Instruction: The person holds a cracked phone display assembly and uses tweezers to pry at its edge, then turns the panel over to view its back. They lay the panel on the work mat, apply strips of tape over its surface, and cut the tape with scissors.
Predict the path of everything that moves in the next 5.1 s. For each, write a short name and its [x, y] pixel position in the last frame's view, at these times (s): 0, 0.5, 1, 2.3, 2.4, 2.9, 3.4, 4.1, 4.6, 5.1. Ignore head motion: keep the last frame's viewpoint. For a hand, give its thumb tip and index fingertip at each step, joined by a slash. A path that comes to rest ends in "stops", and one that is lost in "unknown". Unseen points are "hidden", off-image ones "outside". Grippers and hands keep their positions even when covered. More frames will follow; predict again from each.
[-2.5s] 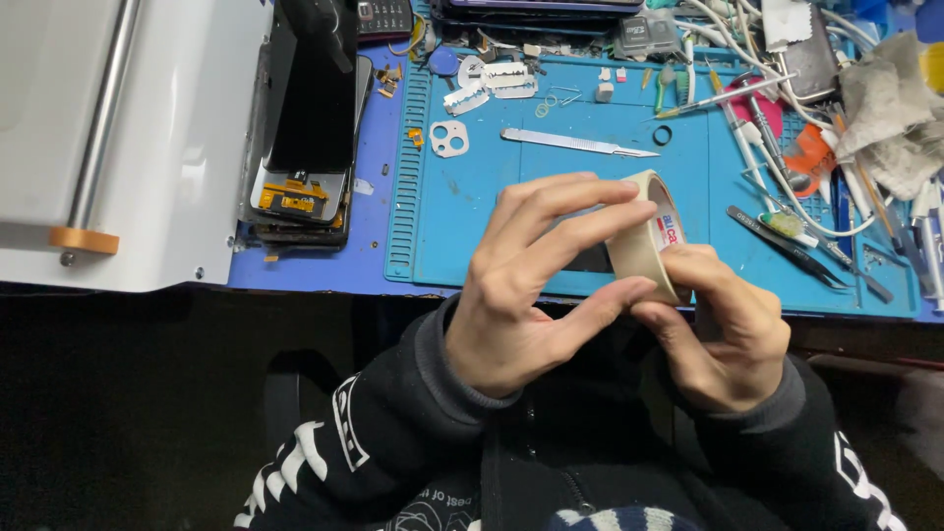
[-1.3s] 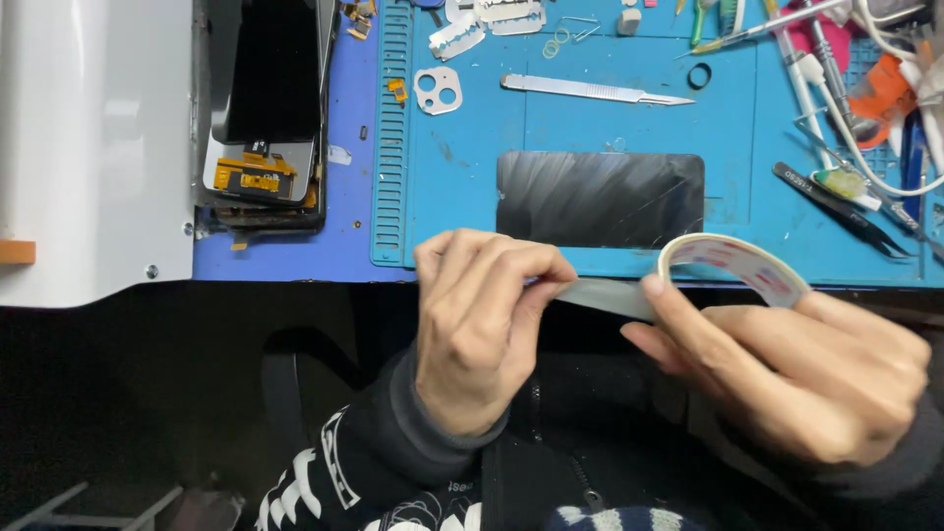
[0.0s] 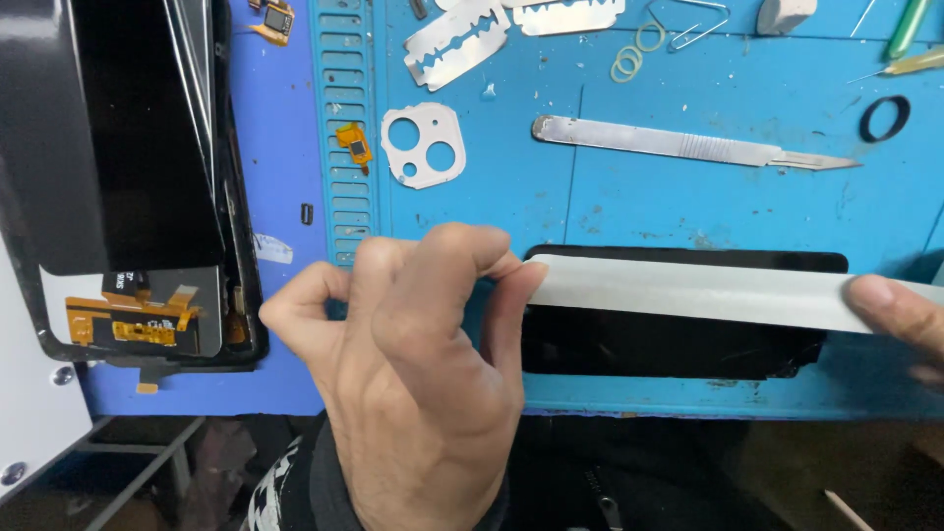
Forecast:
masking tape roll: hidden hidden outside [932, 283] [934, 274] outside outside outside outside outside
strip of masking tape: [690, 291] [680, 285] [676, 289] [672, 282] [671, 276] [672, 277] [671, 270] [653, 221] [656, 284] [661, 286]
left hand: [530, 263]/[467, 237] [525, 261]/[497, 266] [531, 264]/[483, 272] [509, 296]/[543, 239] [494, 275]/[553, 208] [420, 304]/[463, 204] [615, 459]/[581, 362] [442, 385]/[418, 331] [471, 318]/[444, 336] [483, 334]/[475, 360]

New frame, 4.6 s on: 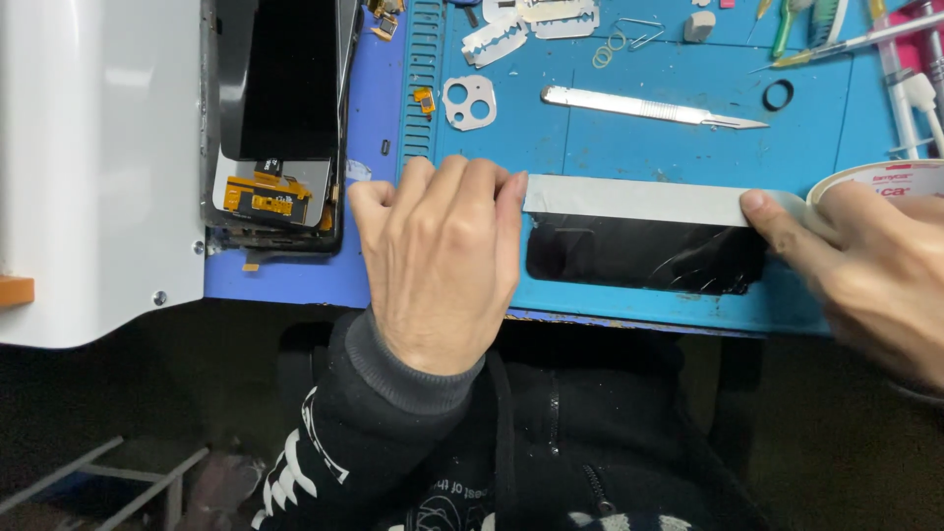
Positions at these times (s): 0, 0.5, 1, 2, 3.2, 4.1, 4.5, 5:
masking tape roll: [882, 192] [872, 187] [859, 186] [868, 186] [865, 189] stops
left hand: [520, 186]/[501, 201] [527, 200]/[522, 206] [572, 217]/[561, 225] [627, 355]/[544, 206] [508, 238]/[514, 224] [496, 213]/[516, 203] [478, 208]/[507, 215] [577, 327]/[543, 223]
right hand: [843, 264]/[756, 192] [826, 254]/[761, 192] [797, 268]/[746, 193] [793, 261]/[757, 190] [791, 263]/[754, 188] [802, 265]/[753, 189] [798, 270]/[749, 196] [794, 272]/[752, 190]

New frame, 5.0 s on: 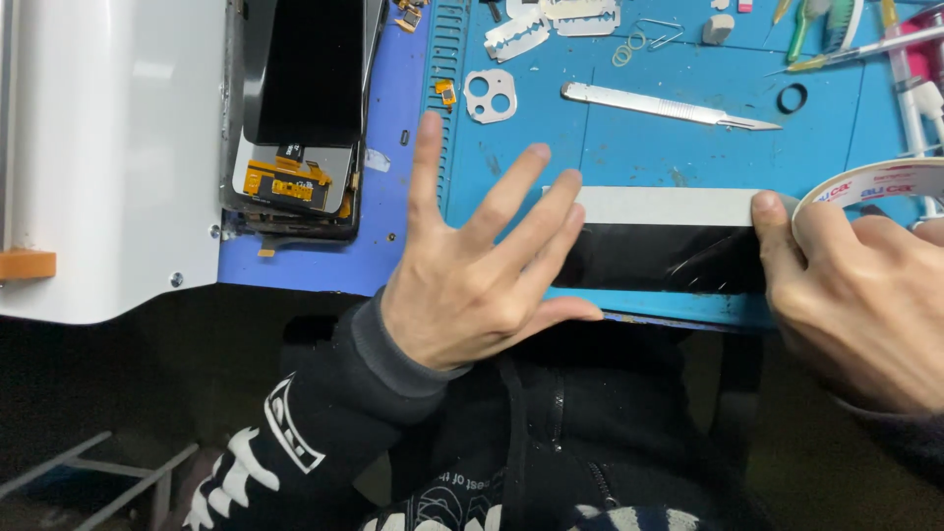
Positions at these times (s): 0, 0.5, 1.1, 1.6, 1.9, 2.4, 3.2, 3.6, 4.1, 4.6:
masking tape roll: [873, 192] [918, 193] [924, 183] [930, 174] outside outside outside outside outside outside
strip of masking tape: [661, 207] [677, 201] [669, 209] [681, 202] [679, 191] [646, 192] [655, 212] stops
left hand: [592, 321]/[561, 216] [604, 283]/[595, 185] [801, 359]/[768, 208] [795, 362]/[788, 202] [827, 229]/[806, 153] [811, 194]/[839, 184] [794, 181]/[829, 157] [780, 267]/[768, 157] [823, 310]/[876, 123] [866, 329]/[878, 313]
right hand: [804, 274]/[766, 192] [812, 268]/[779, 190] [844, 221]/[871, 198] [836, 209]/[864, 180] [856, 209]/[890, 207] [864, 233]/[900, 235] [903, 351]/[858, 284] outside outside [862, 349]/outside

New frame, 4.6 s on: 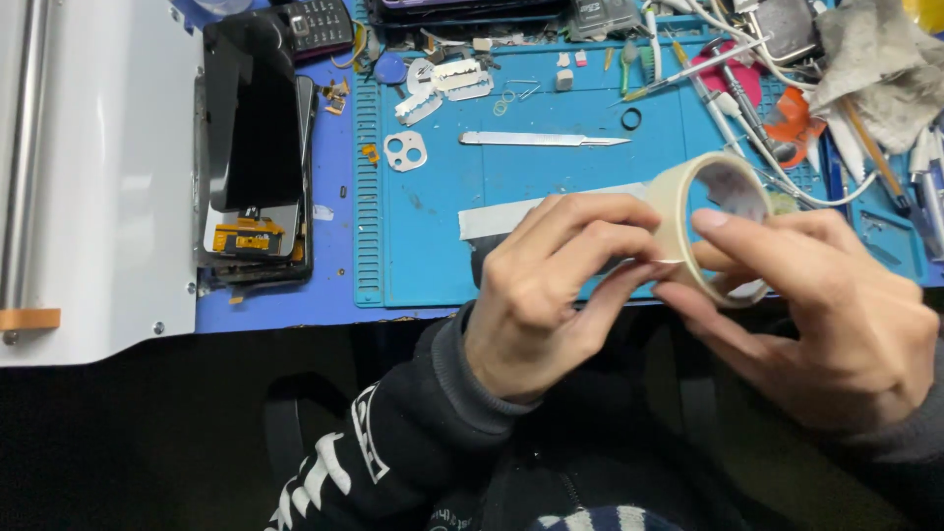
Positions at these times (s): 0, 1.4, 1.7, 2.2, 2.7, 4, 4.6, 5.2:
masking tape roll: [711, 229] [616, 293] [642, 279] [771, 254] [715, 247] [708, 246] [720, 248] [714, 240]
strip of masking tape: hidden [523, 287] [517, 308] [589, 292] [559, 276] stops
left hand: [653, 271]/[642, 255] [492, 288]/[481, 284] [449, 301]/[439, 297] [448, 285]/[426, 290] [447, 277]/[426, 282] [458, 274]/[433, 284] [456, 272]/[435, 283] [438, 275]/[437, 287]
right hand: [685, 295]/[729, 206] [634, 372]/[572, 335] [640, 351]/[585, 308] [729, 301]/[741, 287] [682, 284]/[666, 270] [679, 296]/[663, 280] [688, 293]/[690, 292] [698, 286]/[658, 260]

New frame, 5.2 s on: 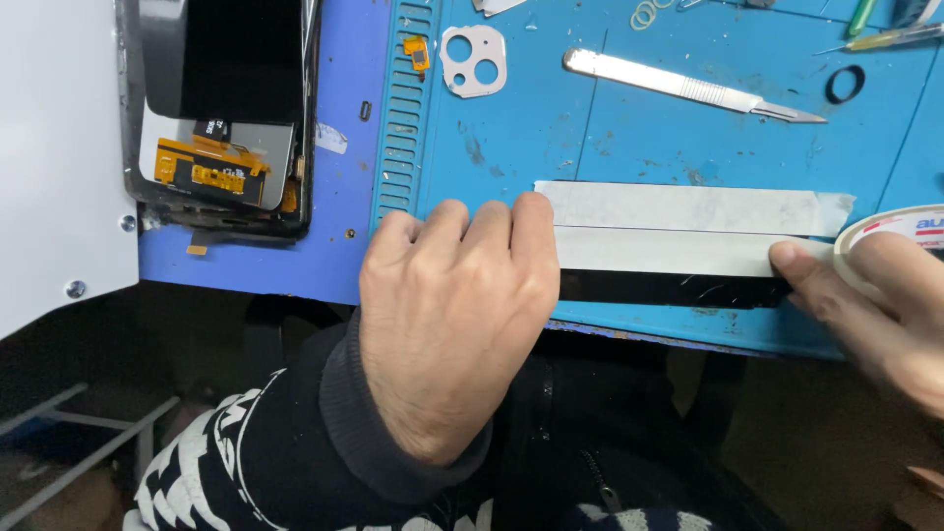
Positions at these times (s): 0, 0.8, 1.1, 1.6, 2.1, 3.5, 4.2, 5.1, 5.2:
masking tape roll: [892, 251] outside outside outside hidden outside outside [854, 442] [809, 407]
strip of masking tape: [667, 252] [672, 235] [672, 219] [692, 236] [693, 232] [613, 196] [673, 237] stops
left hand: [513, 239]/[510, 263] [467, 222]/[475, 251] [589, 356]/[610, 299] [683, 431]/[645, 230] [783, 427]/[829, 232] [861, 228]/[918, 209] [852, 227]/[887, 226] [714, 429]/[686, 424] [674, 415]/[628, 417]
right hand: [829, 300]/[790, 251] [847, 287]/[790, 223] [832, 288]/[788, 224] [842, 295]/[789, 223] [849, 269]/[883, 233] outside [933, 375]/[934, 317] [727, 497]/[748, 403] [711, 485]/[706, 380]

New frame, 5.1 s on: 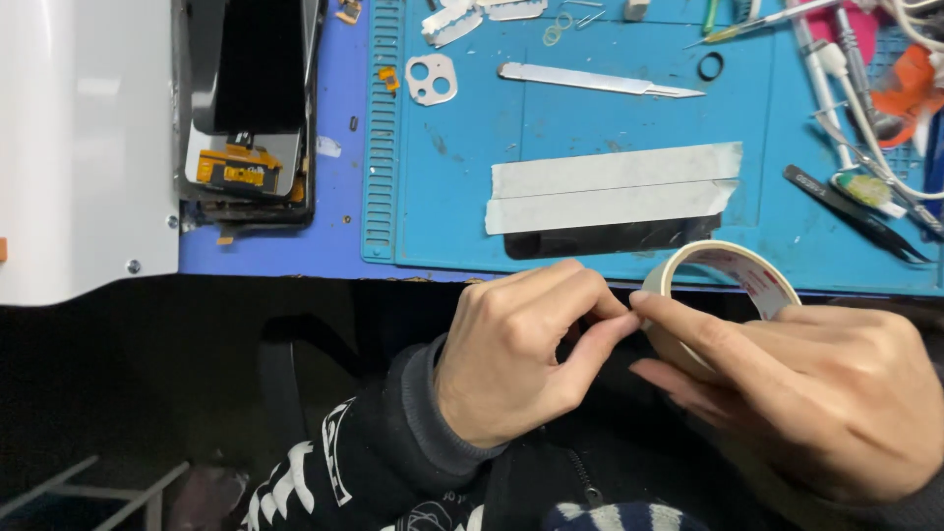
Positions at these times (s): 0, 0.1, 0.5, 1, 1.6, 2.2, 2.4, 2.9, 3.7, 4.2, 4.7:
masking tape roll: [720, 302] [702, 301] [761, 263] [784, 231] [763, 237] [756, 236] [759, 236] [768, 242] [780, 225] [792, 204] [794, 206]
strip of masking tape: hidden [610, 317] [575, 282] [598, 261] [588, 262] [584, 261] [584, 262] [586, 266] [588, 258] [593, 250] [608, 253]
left hand: [627, 319]/[605, 317] [598, 316]/[565, 324] [467, 280]/[437, 300] [485, 256]/[453, 266] [484, 256]/[451, 275] [484, 260]/[454, 273] [488, 260]/[455, 273] [490, 262]/[457, 272] [484, 255]/[454, 273] [475, 288]/[461, 238] [570, 346]/[529, 248]
right hand: [663, 390]/[645, 292] [657, 394]/[624, 295] [726, 307]/[688, 255] [733, 298]/[718, 273] [730, 280]/[701, 244] [724, 282]/[684, 239] [713, 292]/[682, 243] [739, 286]/[699, 247] [750, 270]/[685, 244] [722, 269]/[671, 222] [719, 290]/[689, 228]

